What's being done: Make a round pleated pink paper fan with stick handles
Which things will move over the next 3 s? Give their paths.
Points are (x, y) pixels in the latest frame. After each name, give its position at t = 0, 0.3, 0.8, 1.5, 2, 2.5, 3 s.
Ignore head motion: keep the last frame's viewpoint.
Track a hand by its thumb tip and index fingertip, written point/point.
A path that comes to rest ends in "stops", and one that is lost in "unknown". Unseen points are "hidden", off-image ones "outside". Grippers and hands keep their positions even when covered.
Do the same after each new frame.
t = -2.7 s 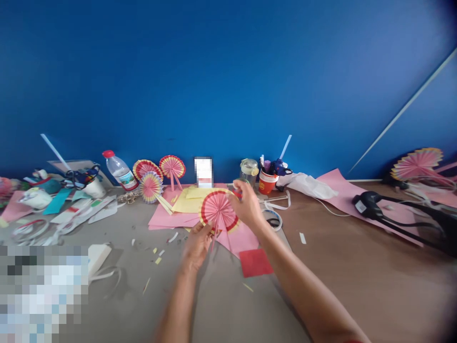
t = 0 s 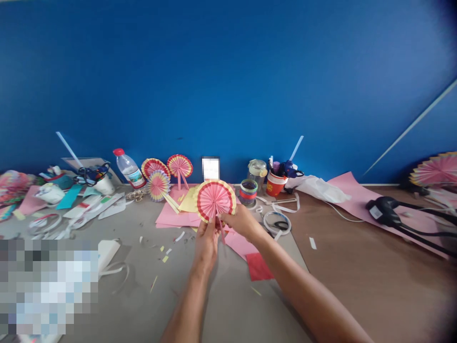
pink pleated paper fan with red and yellow rim: (216, 202) (212, 203) (212, 202) (226, 200) (218, 192) (192, 172) (178, 172)
left hand: (215, 218)/(216, 219) (216, 218)/(217, 221) (215, 217)/(214, 223) (221, 224)/(218, 219) (212, 224)/(215, 222) (215, 228)/(220, 225) (229, 239)/(233, 232)
right hand: (223, 215)/(225, 220) (220, 216)/(221, 222) (220, 209)/(219, 208) (232, 198)/(233, 202) (223, 190)/(228, 194) (197, 168)/(199, 172) (182, 170)/(183, 170)

